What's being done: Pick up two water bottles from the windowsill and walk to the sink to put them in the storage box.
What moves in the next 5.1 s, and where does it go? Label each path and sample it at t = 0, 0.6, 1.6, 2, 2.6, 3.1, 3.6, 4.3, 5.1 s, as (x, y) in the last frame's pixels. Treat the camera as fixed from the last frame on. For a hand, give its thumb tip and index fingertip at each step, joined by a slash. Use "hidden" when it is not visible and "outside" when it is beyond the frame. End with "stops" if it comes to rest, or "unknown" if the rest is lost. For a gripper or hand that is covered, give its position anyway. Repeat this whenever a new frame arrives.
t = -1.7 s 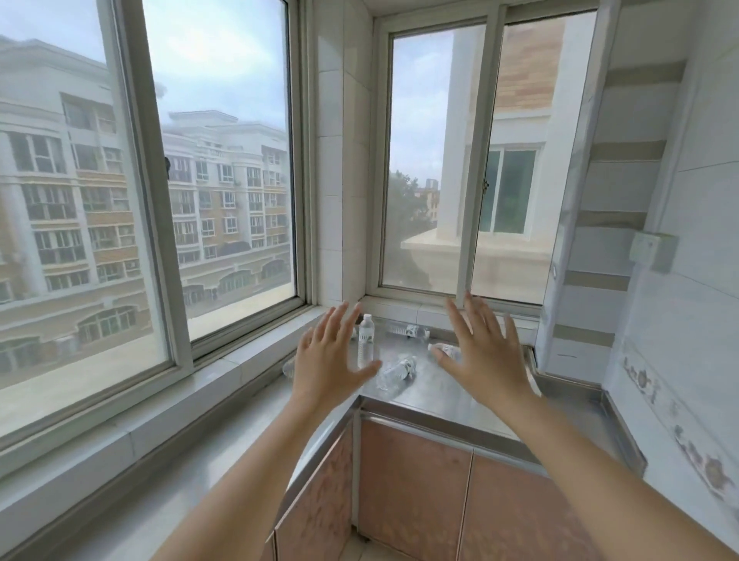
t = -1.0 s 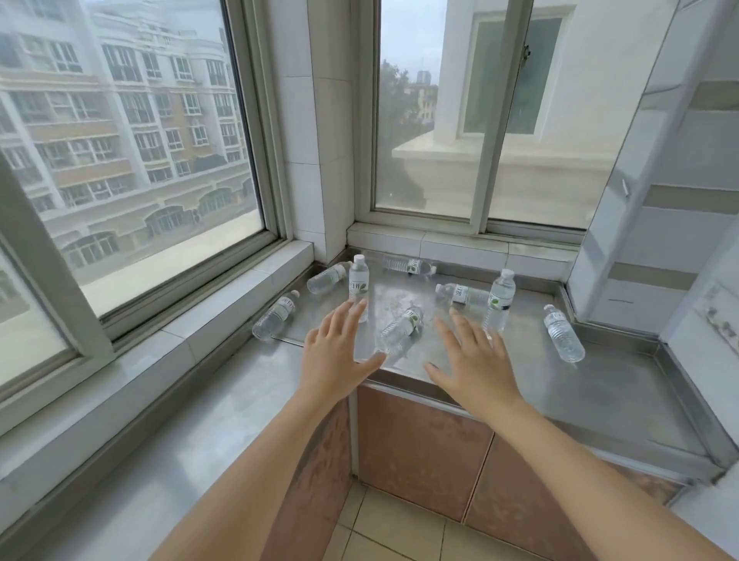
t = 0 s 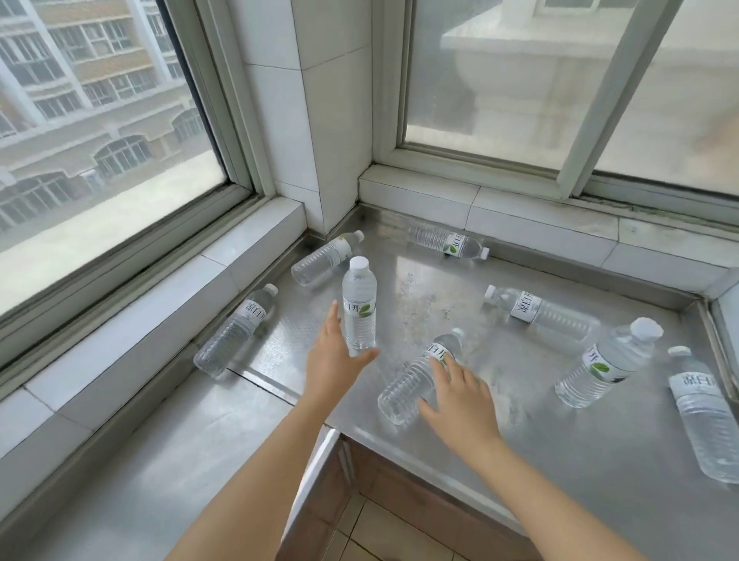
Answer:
clear water bottle with white cap: (359, 308) (362, 295) (502, 361) outside hidden hidden hidden hidden hidden
clear water bottle with white cap: (418, 378) (418, 374) (560, 436) outside hidden hidden hidden hidden hidden
left hand: (381, 348)/(333, 300) (378, 312)/(353, 288) (521, 382)/(496, 326) outside/(685, 512) unknown
right hand: (419, 393)/(433, 352) (408, 354)/(453, 342) (542, 429)/(618, 395) outside unknown

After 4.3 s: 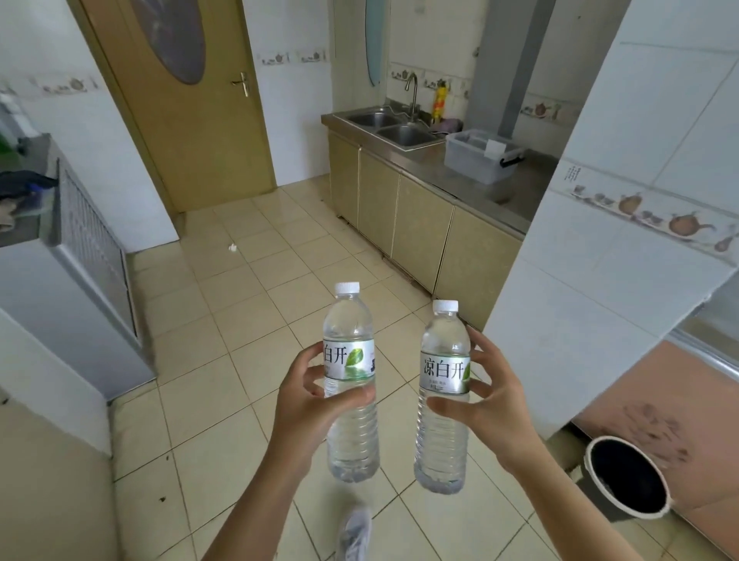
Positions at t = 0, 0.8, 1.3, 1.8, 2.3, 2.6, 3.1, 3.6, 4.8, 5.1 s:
clear water bottle with white cap: (350, 382) (398, 181) (429, 141) (453, 122) (494, 106) (502, 120) (500, 144) (501, 140) (497, 129) (497, 129)
clear water bottle with white cap: (443, 396) (434, 201) (457, 152) (473, 131) (505, 111) (513, 121) (516, 132) (514, 133) (507, 135) (507, 135)
left hand: (374, 395)/(334, 343) (407, 182)/(392, 166) (437, 141)/(426, 128) (458, 123)/(452, 113) (498, 111)/(492, 96) (503, 127)/(502, 111) (504, 149)/(501, 136) (505, 141)/(502, 132) (493, 112)/(502, 108) (504, 127)/(518, 122)
right hand: (428, 408)/(462, 329) (427, 211)/(449, 175) (451, 161)/(468, 135) (467, 140)/(487, 119) (499, 119)/(520, 100) (505, 129)/(523, 112) (507, 137)/(521, 127) (507, 136)/(520, 129) (500, 119)/(513, 119) (506, 131)/(524, 130)

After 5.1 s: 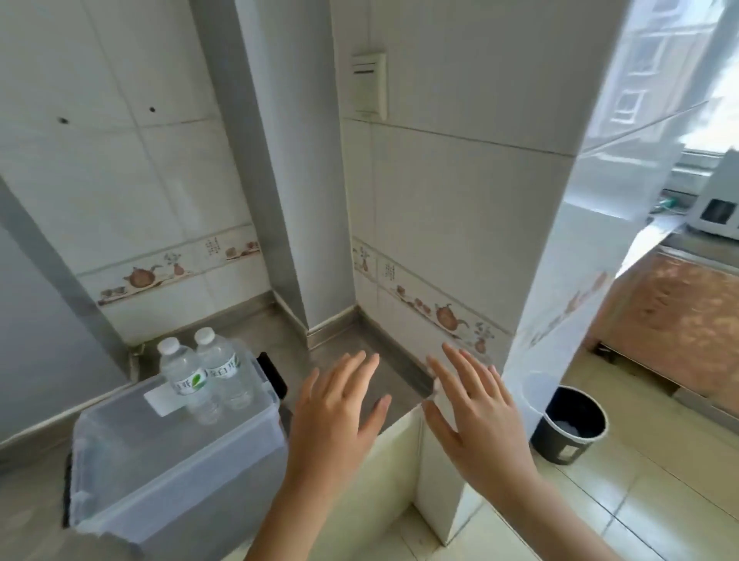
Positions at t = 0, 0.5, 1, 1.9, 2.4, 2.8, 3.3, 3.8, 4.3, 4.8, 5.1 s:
left hand: (385, 395)/(373, 357) (721, 497)/(690, 435) outside outside outside unknown
right hand: (426, 402)/(432, 362) outside outside outside unknown

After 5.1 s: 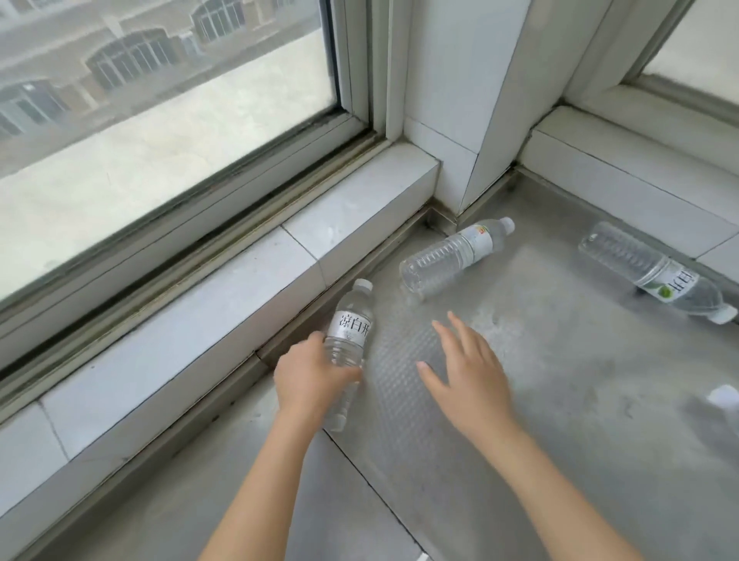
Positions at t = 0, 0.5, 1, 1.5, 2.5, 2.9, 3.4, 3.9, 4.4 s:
clear water bottle with white cap: (345, 352) (350, 348) (353, 345) (336, 389) hidden hidden hidden hidden hidden
clear water bottle with white cap: (455, 256) (472, 259) (493, 299) (452, 350) hidden hidden hidden hidden hidden
left hand: (359, 366)/(332, 353) (367, 361)/(350, 346) (376, 338)/(351, 336) (369, 396)/(324, 356) unknown
right hand: (422, 364)/(437, 324) (421, 270)/(432, 281) (473, 297)/(504, 278) (438, 375)/(467, 317) unknown

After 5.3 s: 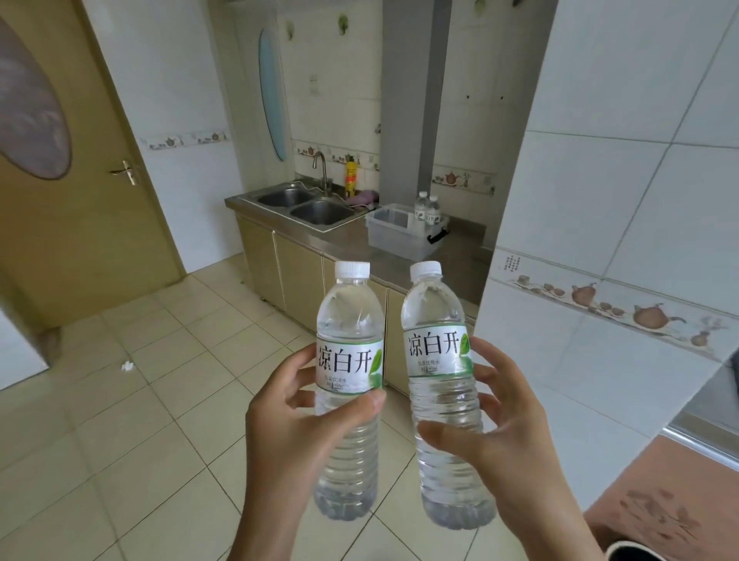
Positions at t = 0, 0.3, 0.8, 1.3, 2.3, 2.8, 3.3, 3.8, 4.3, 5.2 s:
clear water bottle with white cap: (349, 390) (359, 277) (341, 214) (347, 189) (413, 200) (414, 216) (411, 209) (412, 206) (412, 206) hidden
clear water bottle with white cap: (442, 393) (412, 270) (376, 215) (375, 191) (427, 199) (425, 217) (425, 215) (421, 217) (421, 217) hidden
left hand: (381, 409)/(337, 351) (380, 285)/(347, 256) (354, 218)/(337, 204) (357, 192)/(345, 184) (417, 207)/(408, 197) (416, 224)/(409, 212) (418, 214)/(415, 204) (418, 196)/(422, 188) (435, 192)/(446, 191) (449, 275)/(476, 283)
right hand: (422, 439)/(460, 346) (398, 302)/(419, 242) (366, 238)/(382, 199) (365, 209)/(381, 181) (418, 204)/(437, 193) (417, 222)/(430, 213) (415, 218)/(431, 210) (424, 196)/(432, 188) (436, 197)/(452, 200) (435, 275)/(465, 300)

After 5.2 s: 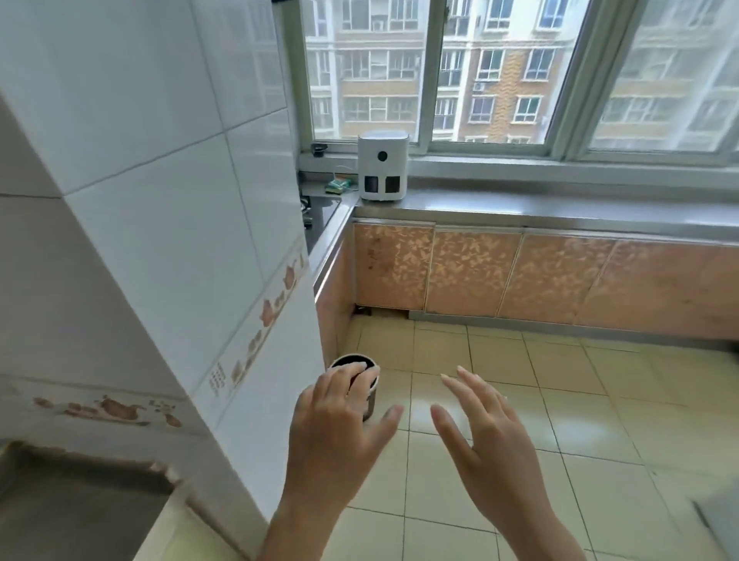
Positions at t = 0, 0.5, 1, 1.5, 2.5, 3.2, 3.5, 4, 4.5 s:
left hand: (397, 408)/(376, 378) (467, 288)/(456, 274) (537, 247)/(529, 239) (613, 217)/(604, 211) outside outside outside outside outside
right hand: (439, 413)/(439, 375) (502, 294)/(510, 283) (566, 251)/(574, 247) (636, 218)/(646, 219) outside outside outside outside outside

